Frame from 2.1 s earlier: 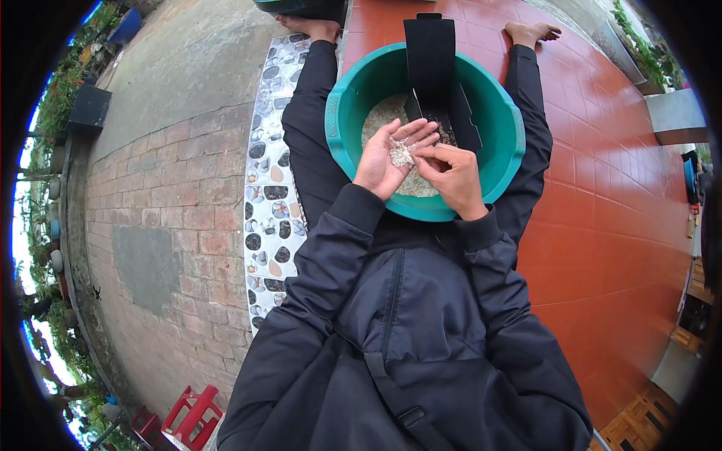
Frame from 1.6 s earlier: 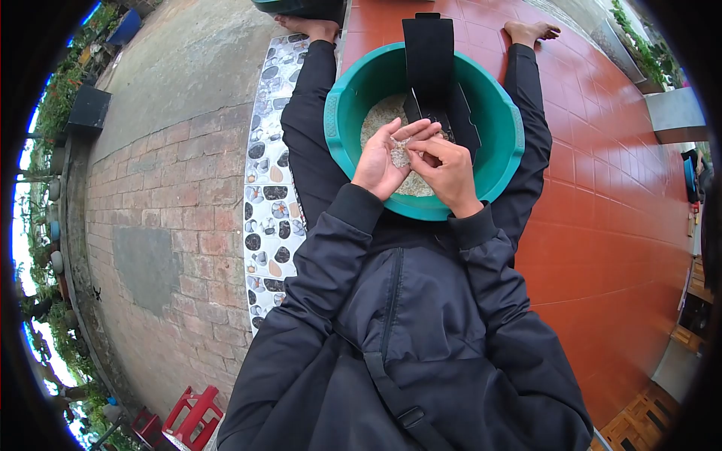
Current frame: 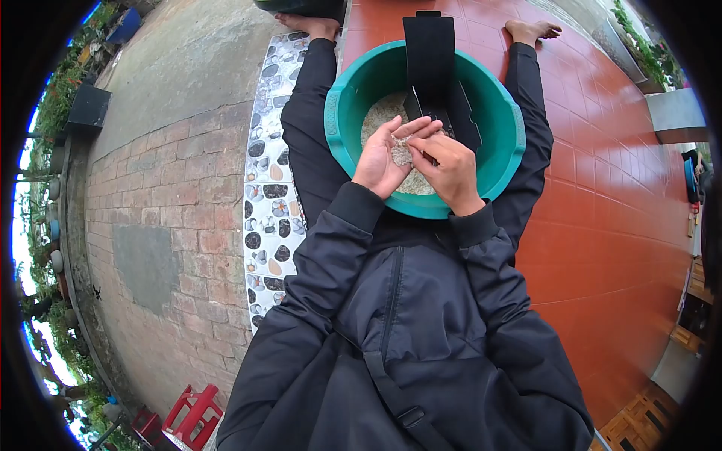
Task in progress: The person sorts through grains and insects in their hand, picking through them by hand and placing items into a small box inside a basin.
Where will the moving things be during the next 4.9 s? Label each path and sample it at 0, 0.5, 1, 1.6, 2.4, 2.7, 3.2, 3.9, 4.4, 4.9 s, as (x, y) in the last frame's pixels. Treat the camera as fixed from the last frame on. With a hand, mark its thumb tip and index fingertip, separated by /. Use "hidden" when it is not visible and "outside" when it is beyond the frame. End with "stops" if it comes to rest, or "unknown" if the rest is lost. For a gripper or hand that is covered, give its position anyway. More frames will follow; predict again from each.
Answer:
right hand: (415, 151)/(414, 143) (414, 155)/(413, 146) (413, 153)/(412, 144) (412, 153)/(411, 146) (455, 137)/(456, 127) (446, 144)/(445, 135) (411, 155)/(412, 149) (411, 155)/(411, 148) stops

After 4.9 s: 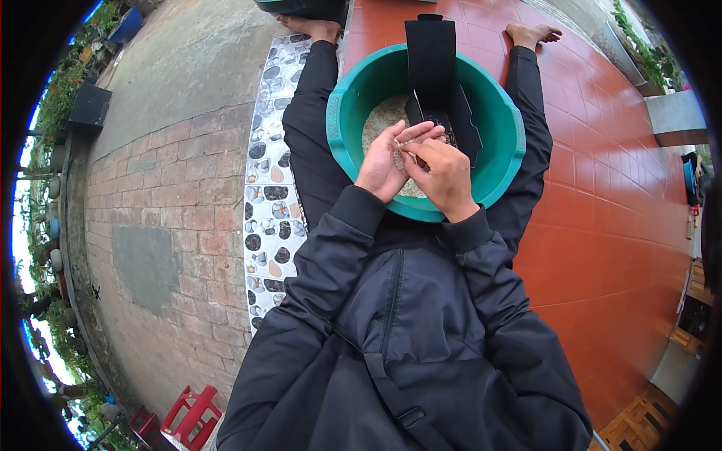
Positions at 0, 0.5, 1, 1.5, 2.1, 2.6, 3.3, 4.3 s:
right hand: (408, 157)/(408, 149) (414, 152)/(413, 144) (415, 155)/(415, 146) (413, 160)/(411, 149) (412, 160)/(411, 150) (414, 159)/(415, 152) (430, 152)/(429, 149) (424, 157)/(425, 150)

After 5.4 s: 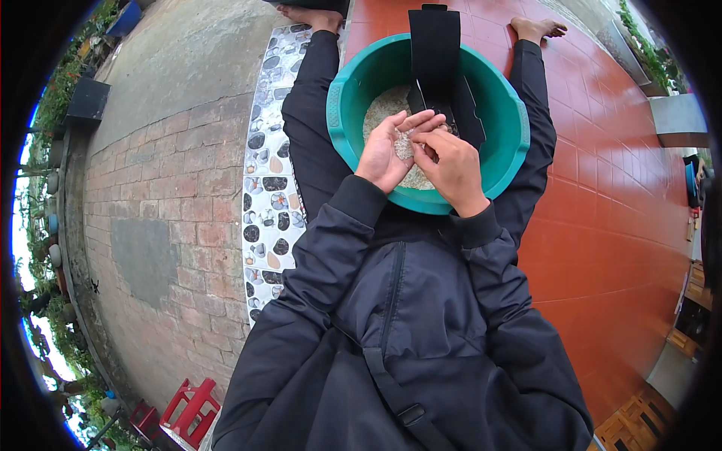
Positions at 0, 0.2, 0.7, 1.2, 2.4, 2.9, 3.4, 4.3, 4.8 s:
handful of rice grains: (403, 147) (406, 147) (408, 147) (402, 148) (389, 131) (387, 127) (389, 128) (380, 132) (379, 134)
left hand: (400, 112)/(433, 113) (401, 112)/(434, 113) (401, 111)/(432, 113) (401, 111)/(435, 112) (327, 112)/(378, 101) (322, 113)/(383, 96) (319, 114)/(390, 88) (311, 116)/(366, 76) (316, 109)/(374, 75)
right hand: (417, 149)/(417, 141) (422, 145)/(422, 139) (467, 126)/(470, 129) (413, 145)/(414, 135) (461, 133)/(463, 129) (455, 136)/(458, 129) (433, 117)/(405, 113) (432, 121)/(401, 121) (433, 119)/(404, 126)

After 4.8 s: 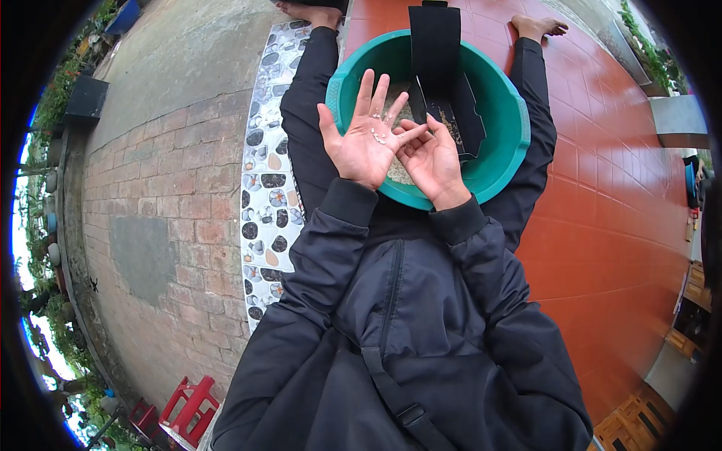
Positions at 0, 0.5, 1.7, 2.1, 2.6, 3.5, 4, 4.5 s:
handful of rice grains: (378, 131) (368, 139) hidden hidden (406, 145) hidden hidden hidden
left hand: (314, 105)/(373, 71) (332, 90)/(382, 75) (377, 71)/(388, 80) (398, 80)/(399, 79) (397, 136)/(397, 132) (383, 126)/(379, 124) (368, 119)/(365, 117) (401, 114)/(399, 110)
right hand: (433, 115)/(403, 122) (434, 115)/(402, 120) (427, 116)/(397, 123) (426, 119)/(394, 123) (441, 116)/(398, 117) (426, 116)/(387, 120) (397, 151)/(404, 119) (459, 135)/(463, 123)

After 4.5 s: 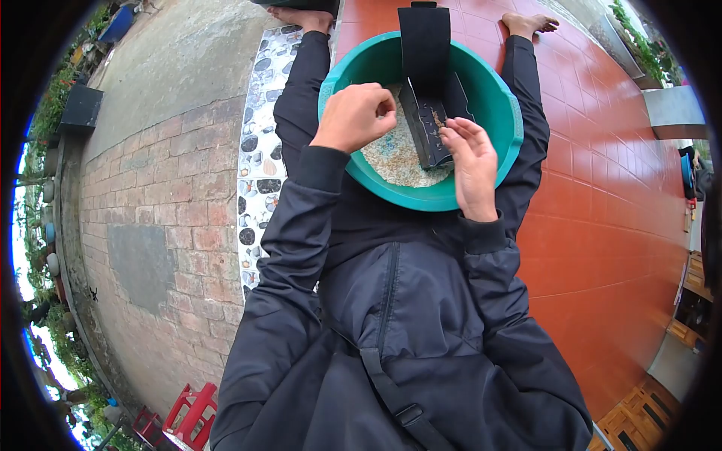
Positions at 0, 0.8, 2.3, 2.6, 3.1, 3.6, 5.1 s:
small black cardboard box: (433, 92) (431, 96) (417, 93) stops
left hand: (392, 114)/(389, 110) (378, 99)/(380, 94) (415, 159)/(412, 157) (406, 175)/(406, 174) (416, 173)/(406, 174) (420, 160)/(403, 162) (413, 150)/(396, 155)
right hand: (450, 133)/(454, 121) (430, 171)/(436, 160) (461, 153)/(463, 149) (460, 155)/(461, 152) (458, 155)/(459, 151) (519, 143)/(531, 124) (535, 33)/(556, 31)

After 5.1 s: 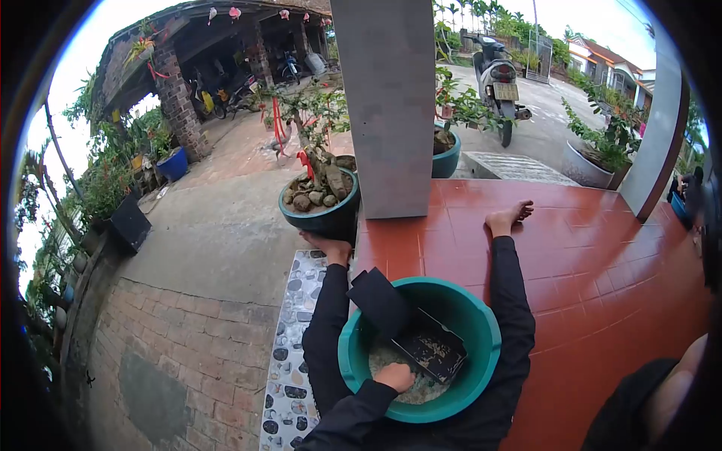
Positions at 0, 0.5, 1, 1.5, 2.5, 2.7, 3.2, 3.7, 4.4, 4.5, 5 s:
left hand: (415, 374)/(403, 378) (401, 353)/(400, 370) (374, 358)/(388, 358) (366, 358)/(383, 356) (361, 358)/(372, 349) (360, 358)/(374, 346) (361, 357)/(378, 342) (362, 356)/(381, 341) (364, 356)/(382, 342) stops
right hand: (510, 229)/(526, 215) (504, 233)/(517, 220) (507, 394)/(516, 375) (413, 376)/(419, 379) (410, 376)/(415, 377) (408, 377)/(412, 377) (394, 380)/(395, 375) (394, 379)/(392, 372) (391, 379)/(389, 373) stops

